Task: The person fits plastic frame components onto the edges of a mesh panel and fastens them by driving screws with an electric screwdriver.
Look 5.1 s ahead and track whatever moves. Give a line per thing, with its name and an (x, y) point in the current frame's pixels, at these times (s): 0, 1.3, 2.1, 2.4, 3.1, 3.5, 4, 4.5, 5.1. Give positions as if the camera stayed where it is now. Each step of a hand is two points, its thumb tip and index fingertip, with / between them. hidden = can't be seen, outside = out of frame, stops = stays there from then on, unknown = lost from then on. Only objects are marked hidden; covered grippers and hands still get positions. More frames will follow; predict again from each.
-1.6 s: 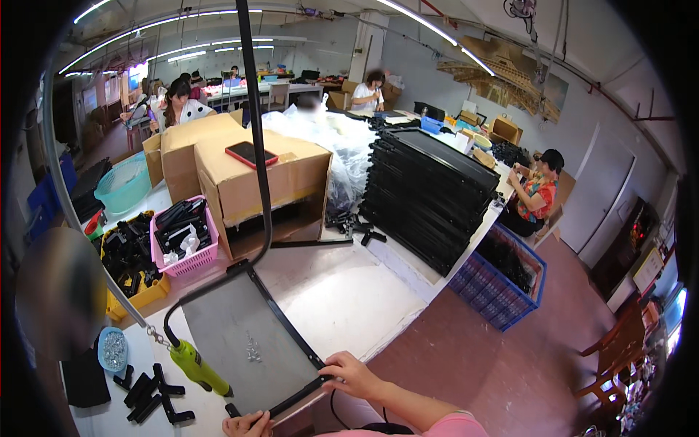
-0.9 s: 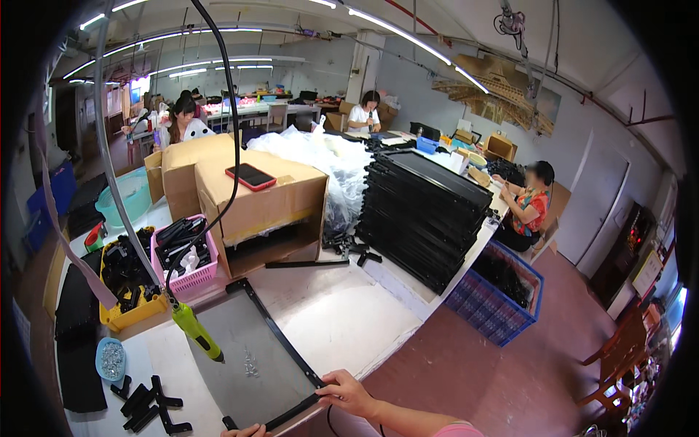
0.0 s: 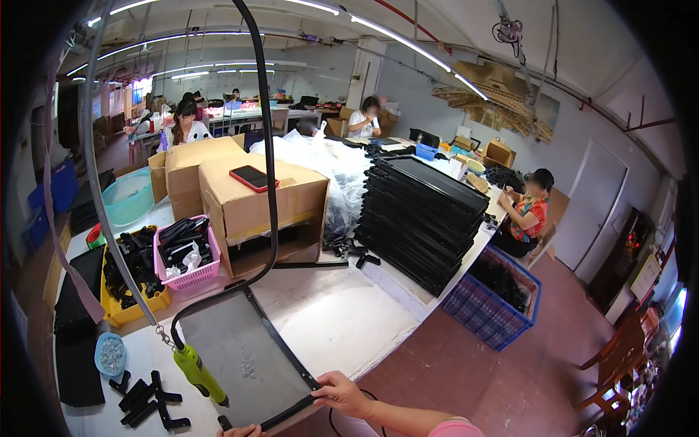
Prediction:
left hand: outside/(259, 428) (258, 436)/(258, 428) outside/(224, 423) outside/(217, 417) outside/(261, 430) outside/(254, 429) outside/(247, 429) outside/(253, 433) (258, 434)/(254, 428)
right hand: (316, 403)/(315, 394) (322, 399)/(319, 374) (296, 415)/(285, 412) (296, 415)/(285, 412) (296, 423)/(288, 419) (392, 318)/(392, 283) (351, 334)/(350, 351) (351, 331)/(347, 348) (313, 392)/(310, 364)

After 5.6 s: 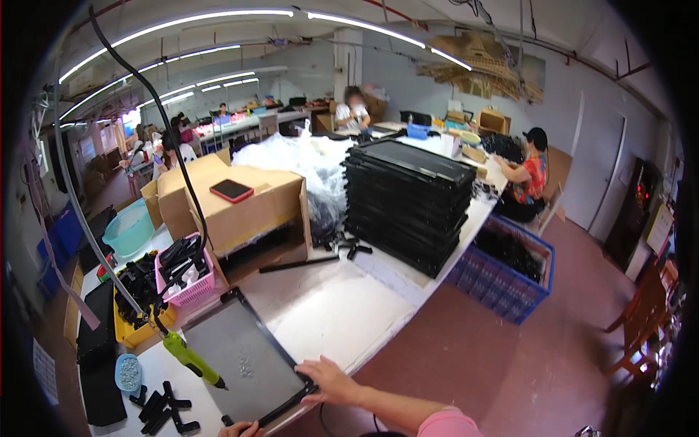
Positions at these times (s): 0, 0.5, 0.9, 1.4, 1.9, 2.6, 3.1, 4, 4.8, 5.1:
lime green electric screwdriver: (193, 359) (193, 359) (193, 359) (193, 359) (193, 359) (193, 359) (174, 376) (208, 394) (203, 398) (202, 401)
small silver screw: hidden hidden hidden hidden (252, 369) (261, 420) (258, 422) (257, 420) (231, 427) (230, 427)
left hand: (261, 432)/(256, 424) (254, 430)/(250, 425) (258, 429)/(253, 423) (266, 430)/(261, 424) (263, 428)/(259, 425) (261, 426)/(255, 424) (259, 425)/(256, 425) (258, 424)/(254, 424) (263, 426)/(250, 421) (263, 426)/(240, 414)
right hand: (303, 398)/(299, 367) (299, 398)/(296, 369) (301, 396)/(299, 367) (312, 384)/(308, 364) (255, 369)/(257, 366) (263, 419)/(266, 413) (203, 382)/(188, 349) (223, 384)/(228, 384) (220, 396)/(226, 395) (219, 398)/(226, 398)

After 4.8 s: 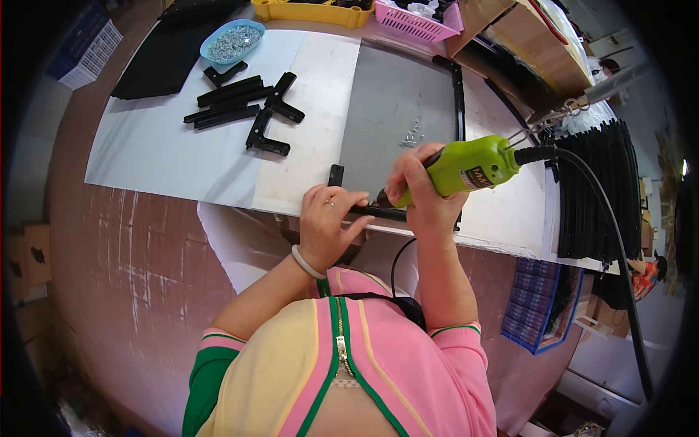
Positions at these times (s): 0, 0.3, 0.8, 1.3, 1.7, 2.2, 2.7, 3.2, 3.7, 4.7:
lime green electric screwdriver: (453, 170) (448, 171) (441, 172) (439, 173) (438, 173) (405, 185) (438, 166) (420, 152) (407, 158) (418, 163)
left hand: (367, 215)/(364, 200) (368, 215)/(365, 185) (367, 215)/(364, 182) unknown
right hand: (403, 160)/(413, 167) (400, 161)/(410, 169) (395, 163)/(405, 166) (393, 162)/(398, 167) (385, 166)/(397, 168) (352, 182)/(367, 180) (387, 164)/(398, 170) (371, 147)/(375, 150) (356, 151)/(365, 147) (365, 156)/(372, 159)

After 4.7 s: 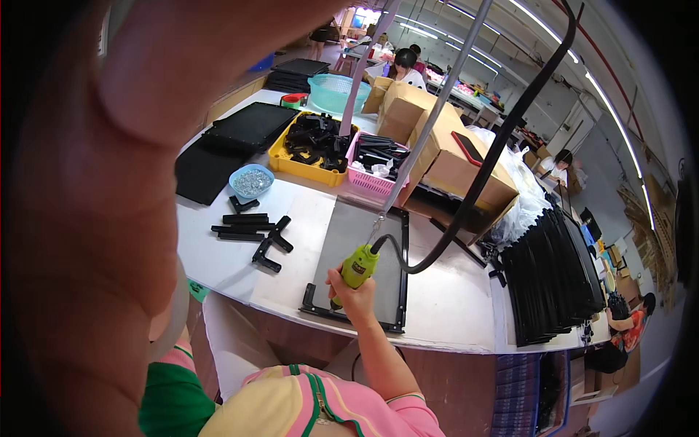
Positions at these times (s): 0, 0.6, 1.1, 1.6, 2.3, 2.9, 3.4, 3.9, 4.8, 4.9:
lime green electric screwdriver: (356, 272) hidden hidden (368, 273) (369, 275) (369, 277) (367, 277) (431, 266) (429, 284) (427, 283)
left hand: (296, 216)/(295, 178) (329, 179)/(323, 131) (316, 168)/(293, 93) (324, 323)/(320, 309) (330, 321)/(322, 314) (330, 321)/(322, 316) (330, 321)/(322, 316) (334, 317)/(328, 310) (340, 307)/(345, 301) (346, 315)/(353, 305)
right hand: (329, 273)/(333, 276) (329, 274)/(332, 277) (332, 277)/(340, 275) (339, 272)/(344, 275) (336, 275)/(340, 278) (335, 279)/(340, 277) (333, 280)/(340, 281) (407, 258)/(412, 260) (409, 275)/(413, 276) (407, 275)/(409, 277)

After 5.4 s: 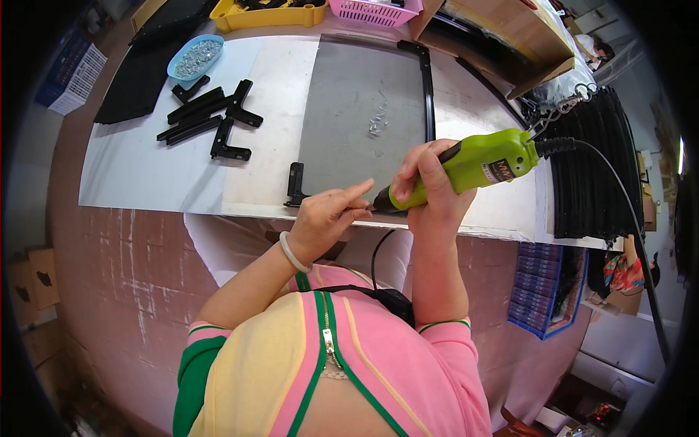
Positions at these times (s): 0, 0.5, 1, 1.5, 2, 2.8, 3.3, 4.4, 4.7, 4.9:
lime green electric screwdriver: (461, 168) (486, 173) (489, 180) (482, 177) (490, 175) (487, 172) (488, 161) (473, 170) (547, 129) (598, 137)
small silver screw: (369, 206) (408, 199) (404, 204) (402, 204) (404, 205) (406, 207) (412, 205) hidden hidden hidden
left hand: (363, 212)/(372, 180) (385, 222)/(381, 200) (395, 218)/(391, 206) (397, 219)/(392, 206) (395, 217)/(391, 207) (397, 213)/(393, 205) (398, 213)/(396, 205) (394, 218)/(390, 205) (391, 215)/(387, 201) (387, 211)/(385, 199)
right hand: (421, 155)/(427, 156) (450, 155)/(455, 157) (446, 171)/(450, 175) (439, 171)/(445, 172) (430, 163)/(436, 166) (432, 160)/(438, 164) (418, 164)/(425, 166) (428, 172)/(439, 171) (413, 153)/(427, 145) (415, 123)/(421, 112)

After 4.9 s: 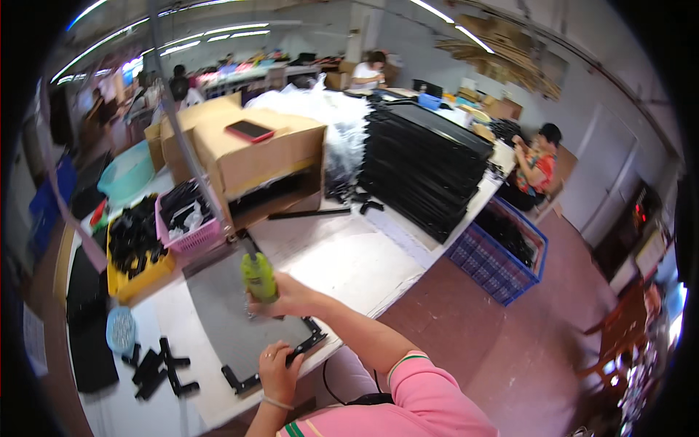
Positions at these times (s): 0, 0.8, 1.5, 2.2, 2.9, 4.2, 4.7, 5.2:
lime green electric screwdriver: (258, 279) (226, 298) stops
left hand: (303, 359)/(293, 354) (315, 396)/(303, 399) (316, 394)/(306, 395) outside/(345, 436) outside/(353, 435) (337, 395)/(328, 396) (329, 401)/(319, 405) (327, 406)/(318, 407)
right hand: (254, 308)/(253, 297) (267, 312)/(260, 289) (353, 277)/(353, 279) (351, 279)/(354, 283) stops

